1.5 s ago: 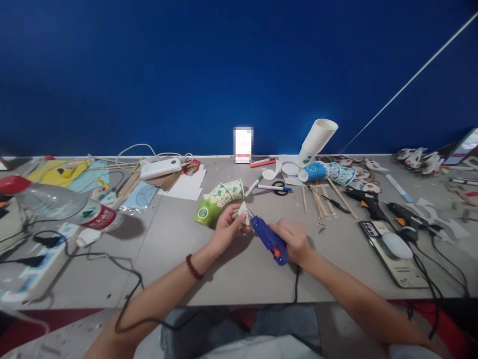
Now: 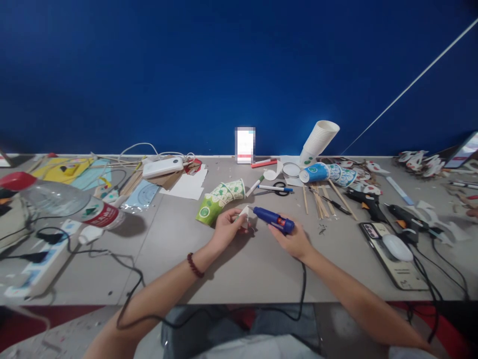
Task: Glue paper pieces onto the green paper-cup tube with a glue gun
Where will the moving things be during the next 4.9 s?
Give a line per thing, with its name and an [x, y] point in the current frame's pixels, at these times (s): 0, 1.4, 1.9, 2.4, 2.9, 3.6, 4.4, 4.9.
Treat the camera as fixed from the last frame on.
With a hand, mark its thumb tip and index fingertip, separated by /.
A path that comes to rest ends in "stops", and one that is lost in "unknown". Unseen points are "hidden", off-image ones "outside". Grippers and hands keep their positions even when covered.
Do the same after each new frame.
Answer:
blue glue gun: [274, 219] [276, 220] [275, 220] [275, 220] [282, 211] [293, 205] [276, 219] [275, 218]
right hand: [269, 226]/[272, 229] [270, 226]/[276, 232] [270, 227]/[275, 233] [270, 226]/[275, 233] [277, 216]/[275, 225] [291, 207]/[282, 220] [269, 223]/[269, 233] [269, 224]/[274, 238]

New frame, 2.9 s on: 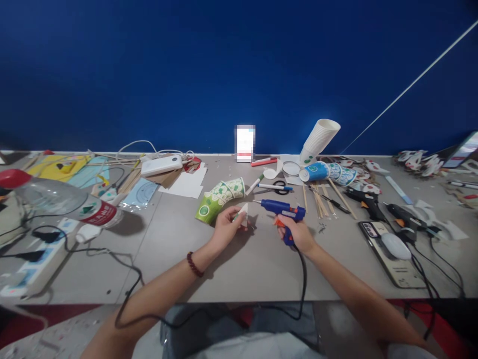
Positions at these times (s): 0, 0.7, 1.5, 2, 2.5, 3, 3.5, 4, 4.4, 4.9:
blue glue gun: [282, 209] [293, 203] [275, 217] [275, 217] [275, 217] [275, 218] [275, 218] [277, 216] [281, 209] [280, 210]
right hand: [277, 215]/[275, 224] [292, 206]/[282, 218] [269, 222]/[269, 232] [269, 223]/[274, 237] [269, 223]/[276, 237] [269, 225]/[278, 239] [269, 226]/[277, 239] [271, 224]/[263, 224] [279, 216]/[270, 215] [277, 217]/[269, 223]

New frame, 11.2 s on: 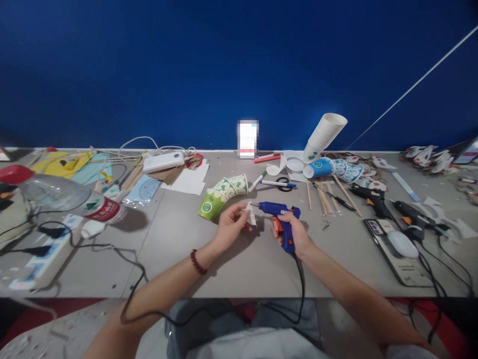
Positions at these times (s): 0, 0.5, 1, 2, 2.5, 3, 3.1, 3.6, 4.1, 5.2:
right hand: [279, 217]/[278, 231] [279, 217]/[281, 232] [278, 218]/[282, 232] [278, 218]/[278, 232] [279, 220]/[270, 222] [277, 220]/[270, 224] [276, 219]/[271, 224] [276, 220]/[274, 228] [277, 221]/[278, 229] [277, 222]/[282, 233]

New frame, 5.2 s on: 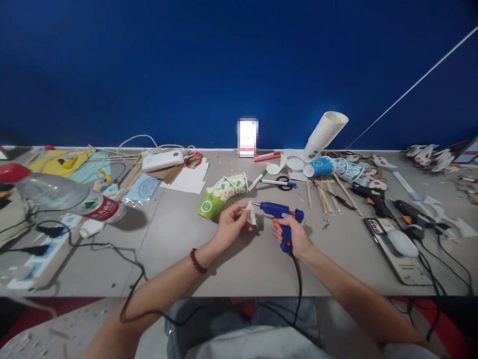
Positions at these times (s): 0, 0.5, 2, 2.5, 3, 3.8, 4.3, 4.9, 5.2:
right hand: [277, 221]/[282, 232] [276, 221]/[277, 231] [276, 221]/[278, 230] [273, 223]/[276, 229] [273, 223]/[279, 230] [273, 223]/[274, 229] [272, 226]/[267, 224] [274, 224]/[268, 226] [274, 224]/[270, 229]

